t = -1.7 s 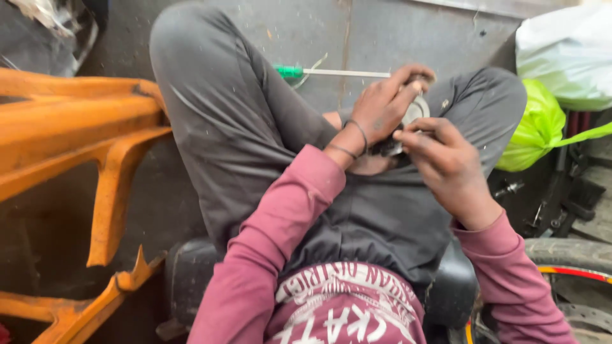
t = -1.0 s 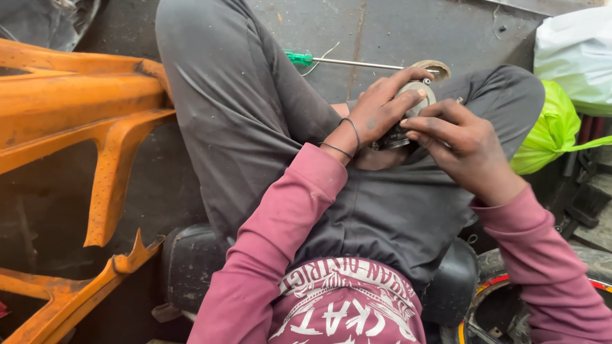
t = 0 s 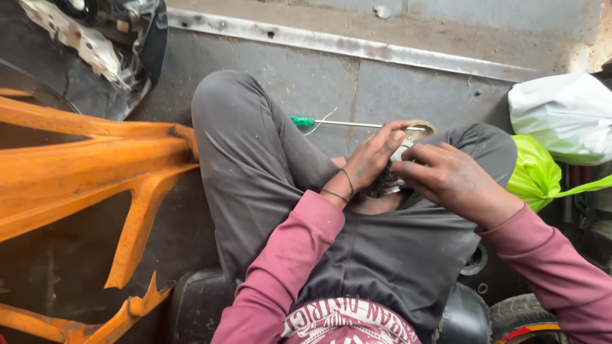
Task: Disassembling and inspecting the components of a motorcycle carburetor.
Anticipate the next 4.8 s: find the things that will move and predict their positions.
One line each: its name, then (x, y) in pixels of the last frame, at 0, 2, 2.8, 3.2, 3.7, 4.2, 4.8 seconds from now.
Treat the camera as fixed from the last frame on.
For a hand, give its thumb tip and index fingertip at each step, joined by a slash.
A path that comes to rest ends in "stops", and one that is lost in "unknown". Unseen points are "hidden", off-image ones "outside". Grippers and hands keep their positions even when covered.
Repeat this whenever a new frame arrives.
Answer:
silver metal carburetor: (394, 167) (395, 271) (395, 261) (393, 263) (390, 264) (388, 264) (388, 294)
long green-handled screwdriver: (349, 123) hidden (487, 210) (485, 208) (485, 210) (487, 205) (490, 196)
left hand: (399, 136)/(408, 124) (408, 233)/(414, 240) (397, 235)/(424, 238) (397, 236)/(424, 240) (394, 237)/(421, 241) (413, 226)/(424, 234) (427, 258)/(424, 267)

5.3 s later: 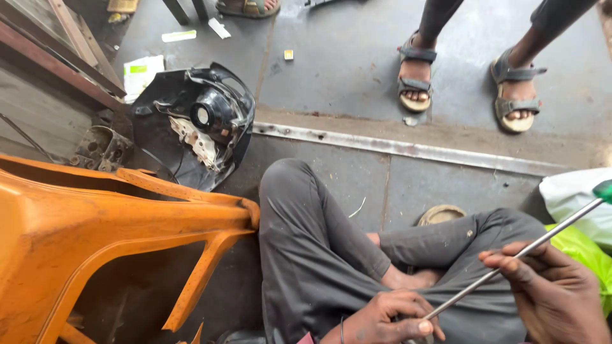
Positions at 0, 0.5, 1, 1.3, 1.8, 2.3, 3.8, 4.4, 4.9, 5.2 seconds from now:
long green-handled screwdriver: (535, 245) (543, 240) (555, 222) (543, 213) (550, 226) (554, 221) (536, 266) (501, 261) (494, 267) (502, 279)
left hand: (427, 328)/(431, 341) (424, 334)/(428, 341) (426, 339)/(433, 342) (431, 334)/outside (430, 336)/outside (434, 330)/outside (421, 329)/(433, 339) (409, 326)/(432, 328) (421, 329)/(439, 329) (440, 324)/(444, 337)
right hand: (512, 265)/(507, 254) (501, 274)/(497, 260) (497, 277)/(491, 263) (503, 264)/(491, 254) (499, 273)/(494, 254) (491, 268)/(488, 263) (536, 268)/(527, 264) (497, 263)/(490, 261) (485, 272)/(486, 272) (489, 293)/(493, 275)

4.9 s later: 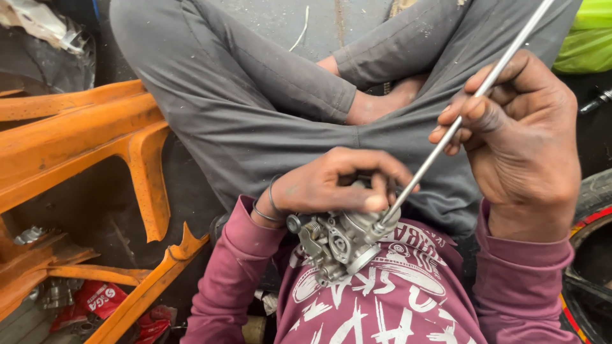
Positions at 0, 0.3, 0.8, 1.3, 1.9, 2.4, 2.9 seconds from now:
silver metal carburetor: (344, 239) (340, 247) (345, 264) (331, 263) (326, 275) (319, 277) (320, 277)
long green-handled screwdriver: (492, 76) (507, 99) (506, 99) (506, 160) (510, 164) (489, 170) (476, 138)
left hand: (379, 213)/(408, 193) (407, 196)/(416, 200) (427, 248)/(420, 233) (392, 221)/(404, 215) (393, 269)/(406, 250) (383, 264)/(400, 248) (383, 269)/(393, 248)
right hand: (476, 92)/(478, 89) (482, 131)/(490, 93) (455, 163)/(483, 135) (491, 169)/(504, 152) (494, 180)/(488, 162) (464, 191)/(463, 167) (435, 197)/(435, 174)

